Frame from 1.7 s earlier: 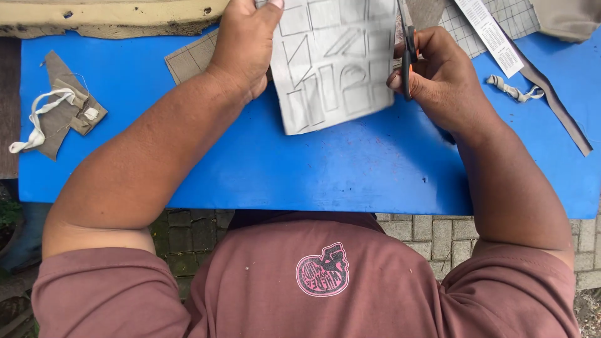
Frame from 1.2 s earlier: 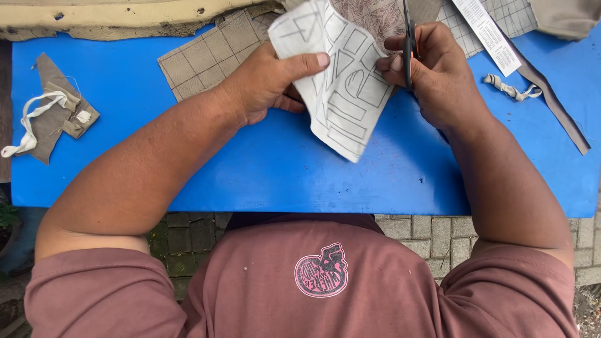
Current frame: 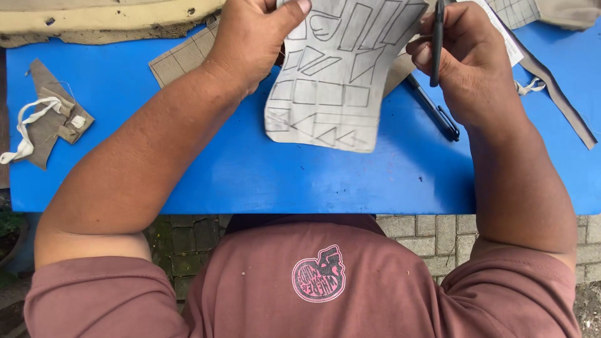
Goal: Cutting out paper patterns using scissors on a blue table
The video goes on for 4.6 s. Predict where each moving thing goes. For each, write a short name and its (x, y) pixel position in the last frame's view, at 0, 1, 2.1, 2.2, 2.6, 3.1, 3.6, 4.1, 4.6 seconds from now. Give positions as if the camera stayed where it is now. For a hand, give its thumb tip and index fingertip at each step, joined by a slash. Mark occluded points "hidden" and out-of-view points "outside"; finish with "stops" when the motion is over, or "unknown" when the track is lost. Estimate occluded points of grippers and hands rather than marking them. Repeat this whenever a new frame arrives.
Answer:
black and orange scissors: (439, 23) (415, 32) (335, 96) (337, 69) (355, 6) (340, 70) stops
white sheet with drawn shapes: (338, 68) (300, 57) hidden hidden outside (284, 23) stops
left hand: (307, 7)/(303, 28) (384, 201)/(377, 205) unknown
right hand: (416, 50)/(425, 30) (380, 66)/(407, 40) (341, 134)/(330, 134) (341, 104)/(331, 110) (349, 57)/(338, 60) (333, 108)/(330, 115) (336, 107)/(332, 119) (339, 105)/(335, 117) (334, 102)/(332, 121)

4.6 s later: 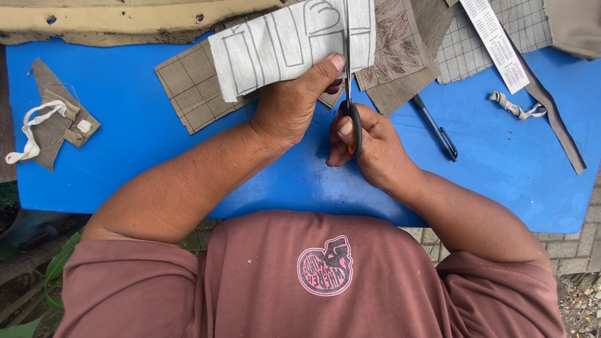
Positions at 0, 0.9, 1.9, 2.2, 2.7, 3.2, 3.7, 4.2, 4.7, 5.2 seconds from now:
black and orange scissors: (348, 85) (347, 83) (340, 106) (343, 94) (343, 93) (349, 89) (350, 89) (353, 92) (350, 93) (356, 86)
white sheet with drawn shapes: (293, 41) (294, 38) (312, 26) (319, 27) (320, 29) (328, 32) (336, 36) (341, 45) (340, 44) (350, 37)
left hand: (337, 59)/(334, 69) (334, 62)/(332, 64) (300, 22)/(299, 1) (313, 38)/(308, 7) (326, 56)/(321, 18) (337, 57)/(327, 18) (338, 64)/(332, 21) (345, 78)/(341, 44) (342, 77)/(341, 53) (347, 90)/(361, 63)
right hand: (339, 123)/(335, 135) (341, 121)/(333, 134) (349, 144)/(340, 150) (347, 135)/(340, 142) (348, 134)/(341, 142) (349, 136)/(342, 138) (348, 134)/(342, 140) (352, 134)/(343, 139) (346, 134)/(341, 141) (354, 127)/(343, 135)

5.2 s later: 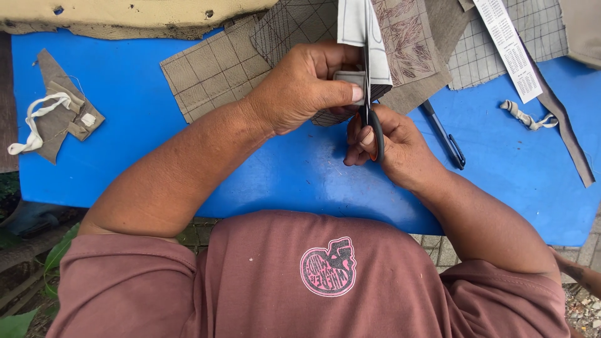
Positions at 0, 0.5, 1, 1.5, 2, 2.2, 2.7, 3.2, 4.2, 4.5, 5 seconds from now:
black and orange scissors: (367, 89) (438, 90) (469, 48) (457, 67) (488, 49) (473, 64) (488, 58) (475, 49) (459, 87) (557, 83) (377, 90)
white sheet with drawn shapes: (364, 39) (334, 33) (334, 43) (377, 80) (346, 83) (349, 90) (361, 89) (358, 76) (366, 128) (391, 21) (354, 26)
small white square cutout: (348, 84) (364, 116) (409, 163) stops
left hand: (358, 93)/(374, 65) (358, 114)/(388, 66) (351, 128)/(354, 89) (329, 57)/(351, 51) (309, 31)/(327, 14) (321, 71)/(312, 42) (328, 76)/(357, 31) (333, 34)/outside (351, 106)/(334, 93) outside (337, 35)/(335, 39)
right hand: (364, 132)/(352, 138) (375, 118)/(408, 78) (427, 85)/(455, 54) (406, 95)/(432, 63) (414, 92)/(446, 54) (408, 85)/(445, 60) (416, 86)/(448, 56) (407, 92)/(437, 63) (401, 95)/(439, 69) (476, 88)/(476, 61) (382, 126)/(351, 141)

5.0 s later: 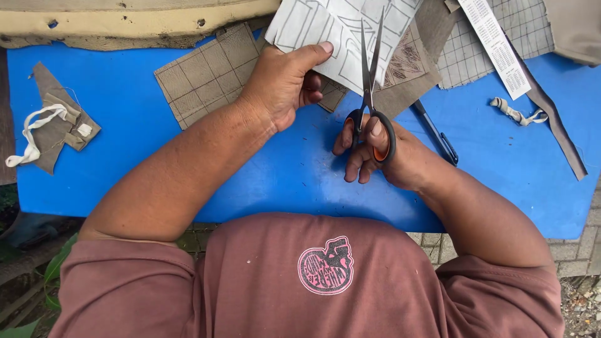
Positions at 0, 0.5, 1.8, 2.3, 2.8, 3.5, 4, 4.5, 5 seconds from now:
black and orange scissors: (367, 94) (348, 109) (356, 102) (358, 97) (360, 119) (352, 111) (349, 97) stops
white sheet with drawn shapes: (343, 33) (298, 17) (334, 41) (341, 40) (344, 41) (327, 10) (317, 14) (334, 19) (328, 24)
left hand: (326, 43)/(325, 46) (296, 15)/(301, 18) (346, 73)/(342, 66) (348, 77)/(343, 73) (338, 68)/(336, 64) outside (314, 17)/(310, 4) (321, 33)/(313, 9) (322, 42)/(321, 27)
right hand: (373, 130)/(344, 144) (351, 143)/(335, 157) (353, 129)/(339, 156) (354, 126)/(343, 151) (353, 120)/(340, 151) (363, 152)/(348, 163) (352, 139)/(346, 153) (357, 135)/(355, 146) (360, 136)/(355, 147)

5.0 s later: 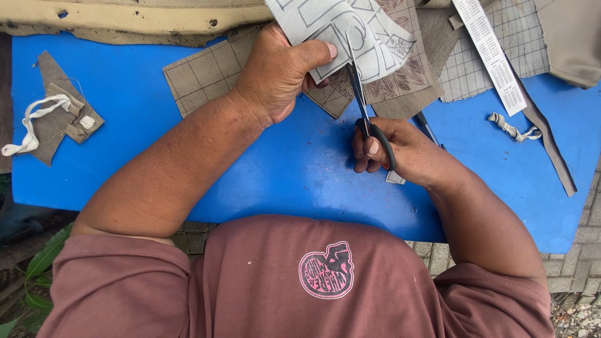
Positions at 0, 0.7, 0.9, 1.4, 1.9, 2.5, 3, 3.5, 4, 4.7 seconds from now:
black and orange scissors: (362, 105) (357, 120) (356, 117) (360, 107) (352, 116) (348, 123) (344, 118) (352, 113) (354, 110) (369, 103)
white sheet with drawn shapes: (343, 33) (337, 29) (335, 30) (340, 33) (335, 28) (290, 16) (291, 20) (313, 20) (316, 21) (363, 39)
left hand: (335, 50)/(335, 36) (321, 33)/(320, 22) (319, 33)/(317, 23) (338, 57)/(342, 36) outside/(322, 10) (317, 23)/(325, 20) (301, 17)/(317, 18) (331, 34)/(319, 43) (328, 32)/(330, 40) (359, 80)/(358, 88)
right hand: (368, 143)/(360, 154) (369, 157)/(359, 167) (364, 157)/(359, 166) (362, 144)/(361, 156) (360, 161)/(361, 168) (362, 164)/(348, 173) (353, 157)/(342, 170) (361, 150)/(345, 167) (363, 145)/(348, 165) (364, 136)/(346, 153)

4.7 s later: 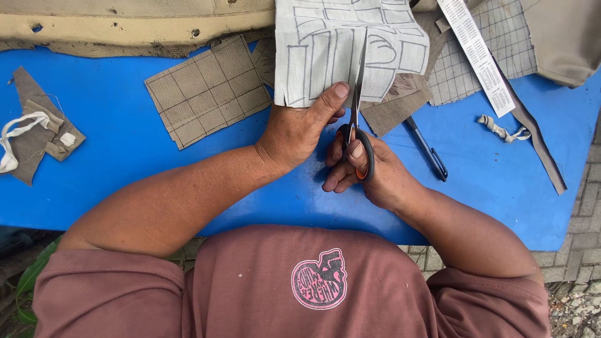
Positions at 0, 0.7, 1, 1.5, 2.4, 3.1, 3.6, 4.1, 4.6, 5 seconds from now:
black and orange scissors: (355, 109) (361, 104) (361, 104) (357, 105) (338, 125) (341, 122) (348, 111) (352, 110) (352, 104) (372, 97)
white sheet with drawn shapes: (346, 45) (352, 48) (354, 52) (349, 54) (339, 34) (334, 39) (338, 44) (322, 38) (317, 35) (320, 41)
left hand: (344, 86)/(344, 94) (349, 85)/(341, 73) (347, 87)/(335, 60) (344, 85)/(328, 46) (306, 28)/(304, 2) (300, 45)/(309, 19) (318, 50)/(315, 36) (324, 59)/(320, 33) (329, 65)/(319, 43) (335, 67)/(322, 32)
right hand: (351, 143)/(334, 159) (345, 141)/(340, 154) (340, 142)/(338, 154) (342, 142)/(345, 156) (347, 162)/(341, 177) (347, 159)/(351, 172) (350, 147)/(355, 163) (361, 148)/(356, 161) (356, 152)/(351, 153) (372, 150)/(350, 147)

